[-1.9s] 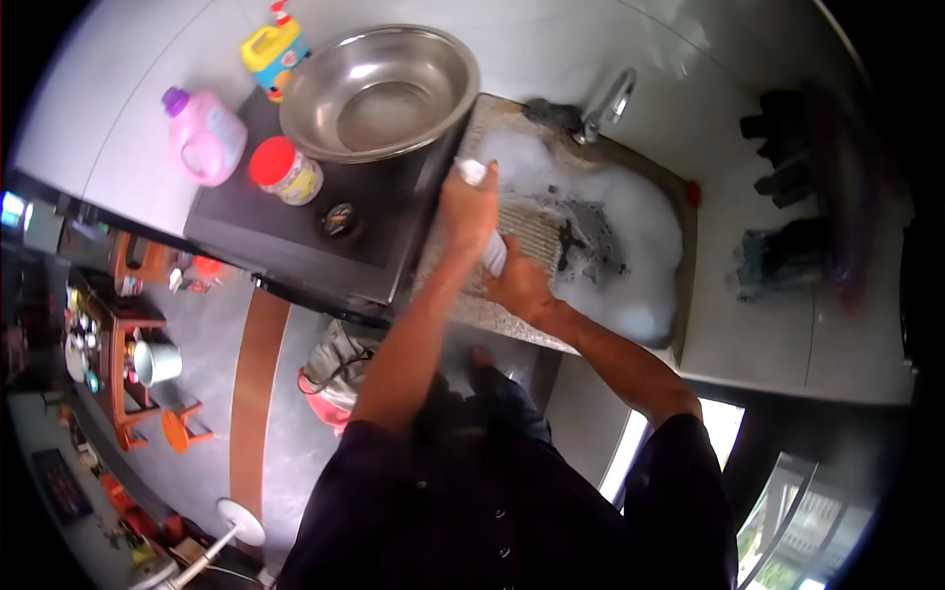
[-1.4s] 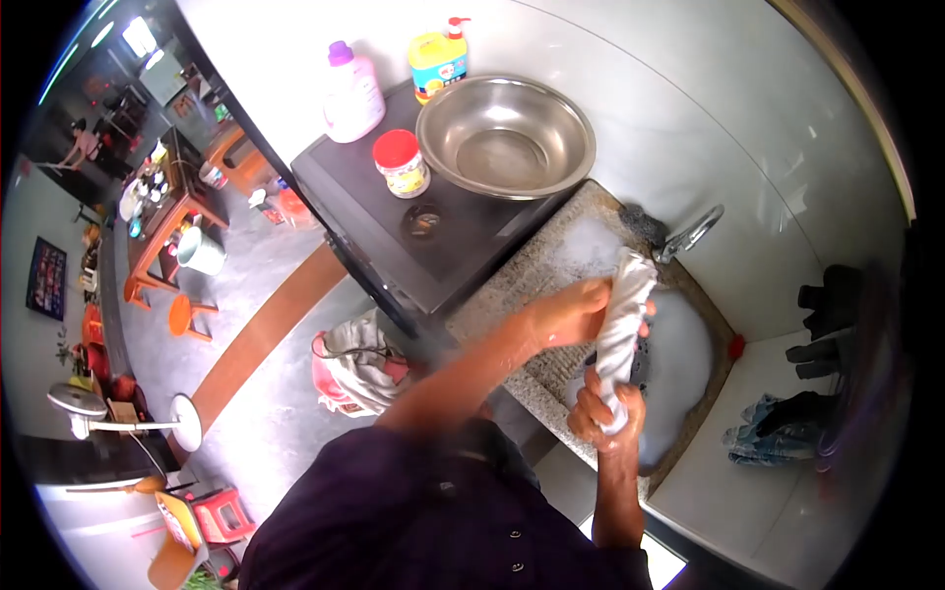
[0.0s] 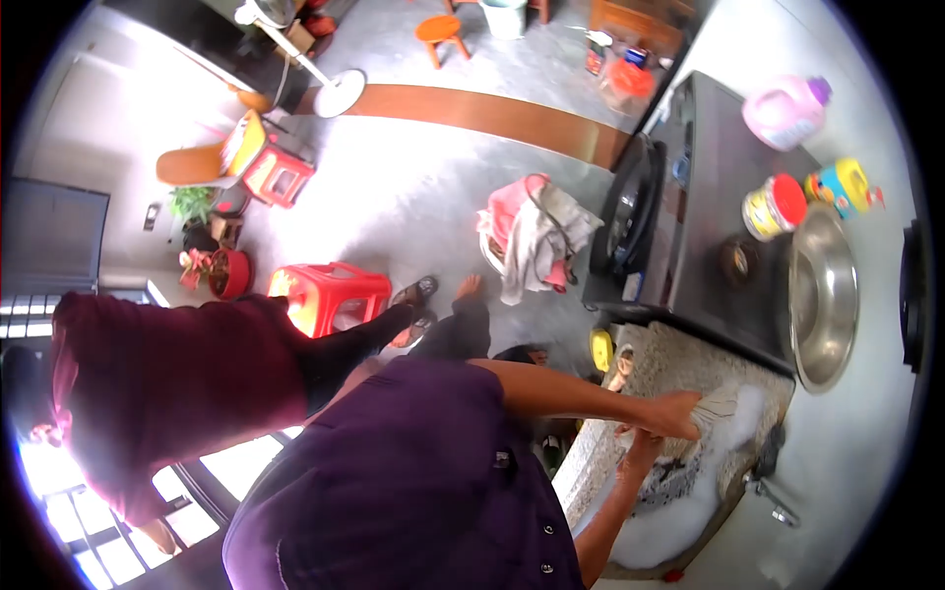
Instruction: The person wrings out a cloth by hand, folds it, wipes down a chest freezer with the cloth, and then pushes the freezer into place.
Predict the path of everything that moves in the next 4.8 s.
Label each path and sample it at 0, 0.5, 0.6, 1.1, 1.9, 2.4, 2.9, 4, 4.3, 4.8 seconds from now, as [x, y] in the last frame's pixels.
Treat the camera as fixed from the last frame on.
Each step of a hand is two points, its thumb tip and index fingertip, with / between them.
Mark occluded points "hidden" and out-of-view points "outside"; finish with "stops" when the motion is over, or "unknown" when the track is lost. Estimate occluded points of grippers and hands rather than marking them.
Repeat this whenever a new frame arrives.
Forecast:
white cloth: [706, 413] [524, 188] [502, 159] [388, 97] [350, 7] outside outside outside outside outside
left hand: [694, 437]/[696, 411] [533, 194]/[533, 186] [504, 163]/[502, 163] [399, 89]/[396, 98] outside/[346, 0] outside/[341, 3] outside outside outside outside
right hand: [643, 414]/[642, 413] [485, 239]/[500, 232] [463, 208]/[477, 205] [371, 113]/[388, 110] [372, 9]/[365, 18] outside outside outside stops

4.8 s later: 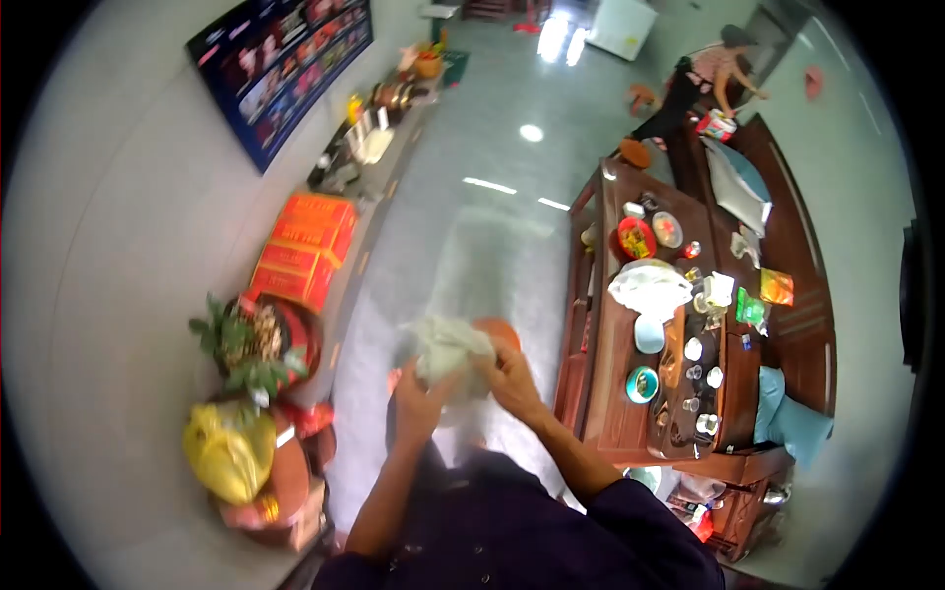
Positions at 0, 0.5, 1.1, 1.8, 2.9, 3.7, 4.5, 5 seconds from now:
white cloth: [452, 355] [428, 207] [467, 104] [524, 52] [551, 21] [552, 3] [584, 6] [590, 6]
left hand: [454, 374]/[440, 359] [419, 210]/[405, 196] [458, 97]/[450, 87] [510, 80]/[517, 93] [528, 5]/[528, 6] [552, 4]/[554, 7] [576, 4]/[573, 3] [590, 6]/[590, 6]
right hand: [475, 354]/[472, 339] [466, 204]/[457, 212] [475, 99]/[468, 106] [532, 32]/[528, 34] [579, 35]/[578, 35] [557, 1]/[556, 3] [587, 5]/[584, 7] [592, 6]/[590, 8]

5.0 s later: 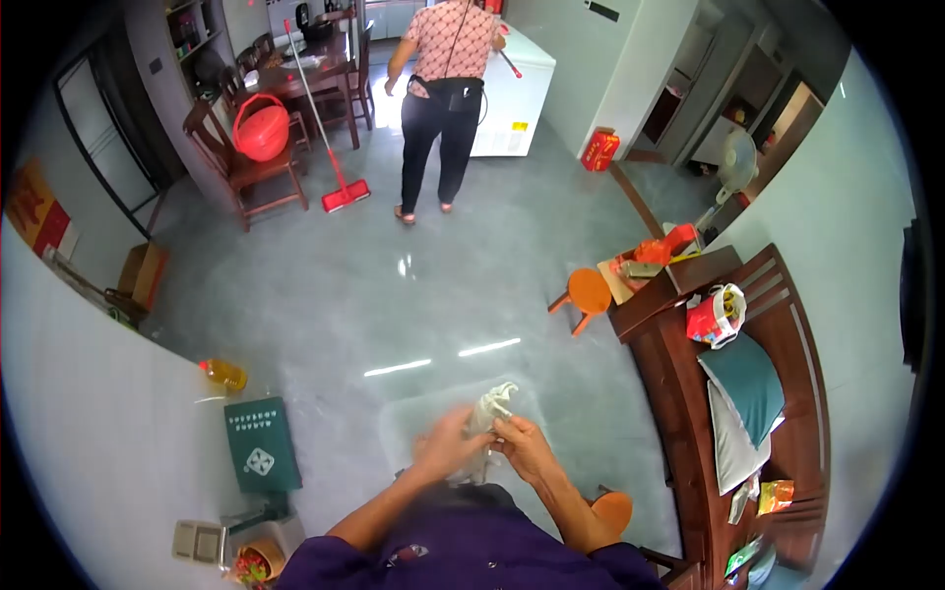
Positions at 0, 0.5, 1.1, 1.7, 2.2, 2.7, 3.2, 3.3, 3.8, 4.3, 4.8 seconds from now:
white cloth: [487, 416] [496, 311] [534, 225] [536, 149] [534, 146] [564, 125] [565, 110] [571, 96] [584, 75] [566, 37] [538, 9]
left hand: [489, 436]/[484, 409] [489, 323]/[496, 316] [520, 217]/[524, 220] [501, 135]/[516, 140] [518, 124]/[519, 127] [540, 101]/[539, 103] [541, 95]/[542, 99] [547, 80]/[548, 84] [563, 60]/[563, 64] [547, 17]/[545, 21] [522, 2]/[519, 3]
right hand: [495, 421]/[485, 418] [509, 310]/[500, 312] [549, 209]/[533, 214] [568, 145]/[553, 146] [554, 136]/[546, 143] [590, 132]/[584, 140] [592, 115]/[589, 121] [597, 103]/[594, 109] [607, 81]/[603, 86] [586, 34]/[584, 39] [559, 11]/[557, 15]

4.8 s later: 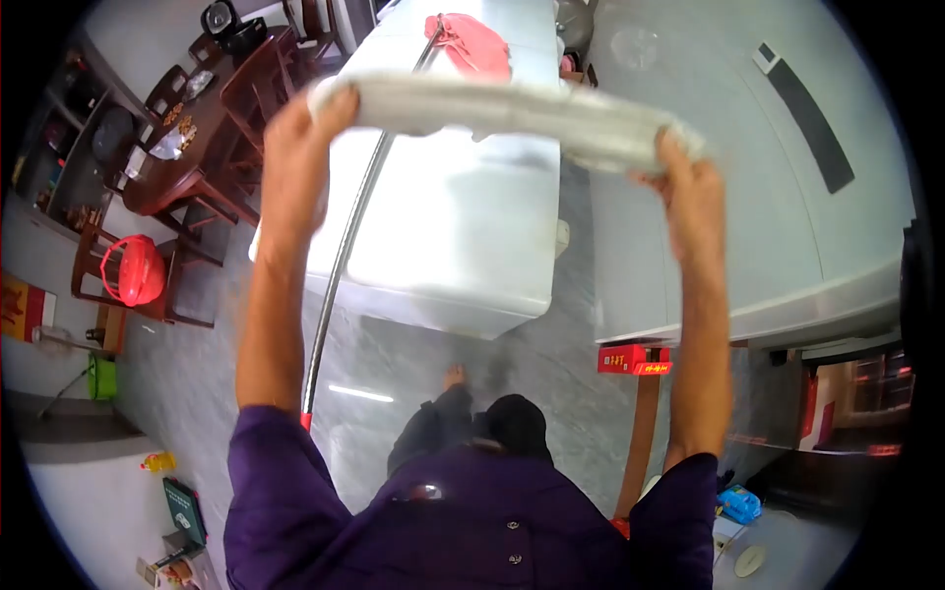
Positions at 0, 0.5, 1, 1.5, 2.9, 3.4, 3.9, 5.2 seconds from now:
white cloth: [505, 115] [485, 224] [490, 190] [482, 179] [483, 192] [437, 119] [474, 213] [444, 248]
left hand: [351, 103]/[365, 92] [402, 324]/[404, 311] [387, 241]/[387, 235] [424, 184]/[403, 162] [464, 218]/[465, 229] [421, 180]/[407, 190] [472, 282]/[462, 289] unknown
right hand: [661, 138]/[645, 136] [552, 310]/[553, 297] [560, 222]/[558, 217] [544, 188]/[555, 170] [475, 157]/[470, 162] [477, 98]/[468, 96] [523, 215]/[513, 198] unknown

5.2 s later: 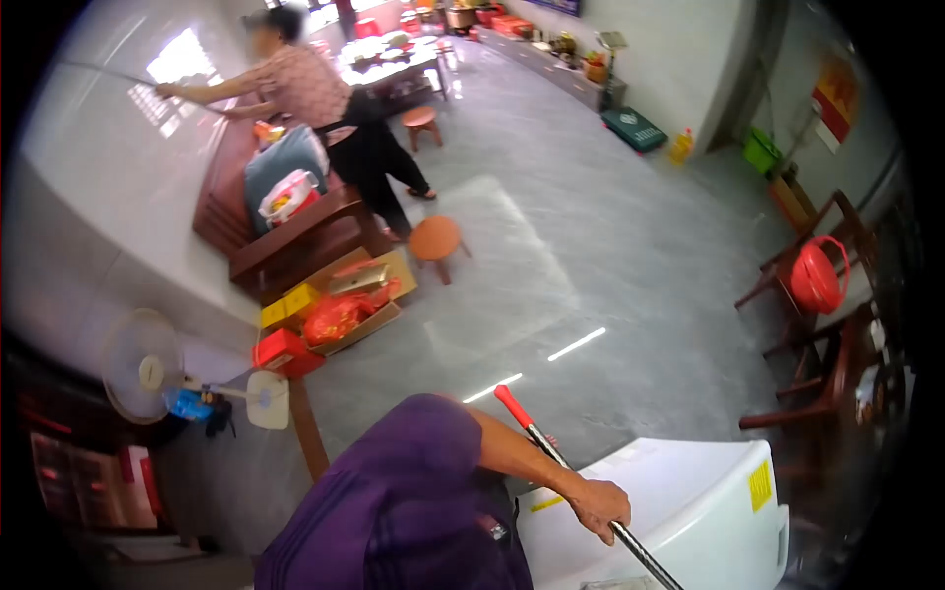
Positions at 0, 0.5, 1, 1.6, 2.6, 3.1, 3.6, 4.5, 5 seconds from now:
metal pole with red grip: hidden hidden [645, 313] [601, 284] [648, 249] [665, 235] [720, 282] [756, 283] [743, 264]
pink towel: hidden hidden [803, 204] [733, 168] [716, 200] [711, 211] [727, 230] [756, 213] [738, 171]

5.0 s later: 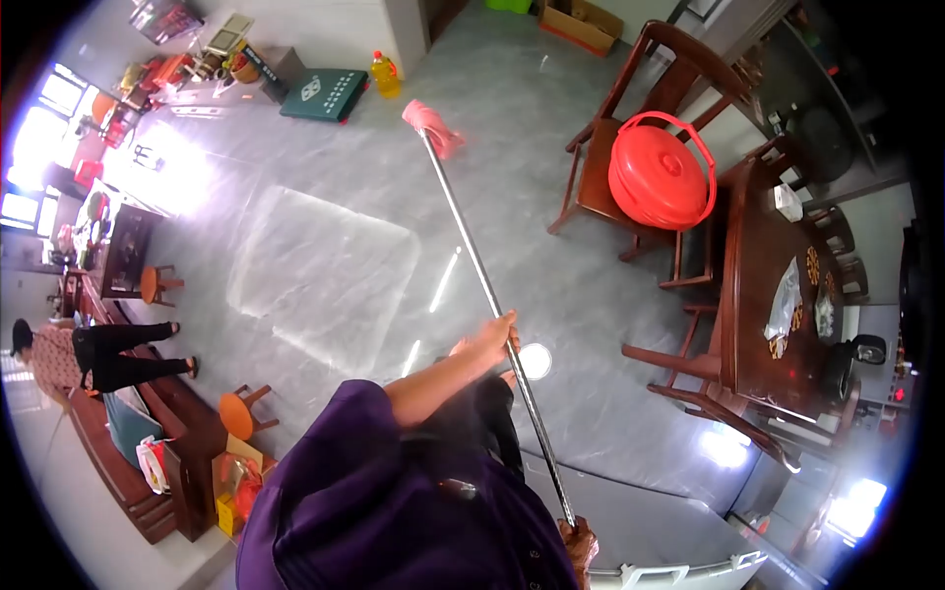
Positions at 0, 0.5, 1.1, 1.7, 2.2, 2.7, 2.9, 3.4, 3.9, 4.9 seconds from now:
metal pole with red grip: [495, 307] [482, 318] [536, 320] [529, 288] [519, 209] [591, 76] [592, 64] [622, 57] [625, 39] [638, 78]
pink towel: [431, 130] [373, 110] [396, 24] [397, 15] outside outside outside [596, 126] stops
left hand: [512, 308]/[513, 323] [502, 308]/[493, 331] [517, 228]/[521, 249] [556, 219]/[553, 248] [542, 78]/[542, 110] [595, 67]/[595, 57] [593, 69]/[599, 61] [629, 55]/[628, 52] [637, 34]/[630, 27] [654, 72]/[644, 66]
right hand: [559, 524]/[572, 522] [577, 512]/[584, 507] [615, 486]/[618, 489] [579, 451]/[596, 441] [577, 407]/[615, 399] [564, 384]/[573, 384] [582, 390]/[587, 392] [604, 352]/[600, 356] [606, 280]/[603, 287] [593, 287]/[587, 301]

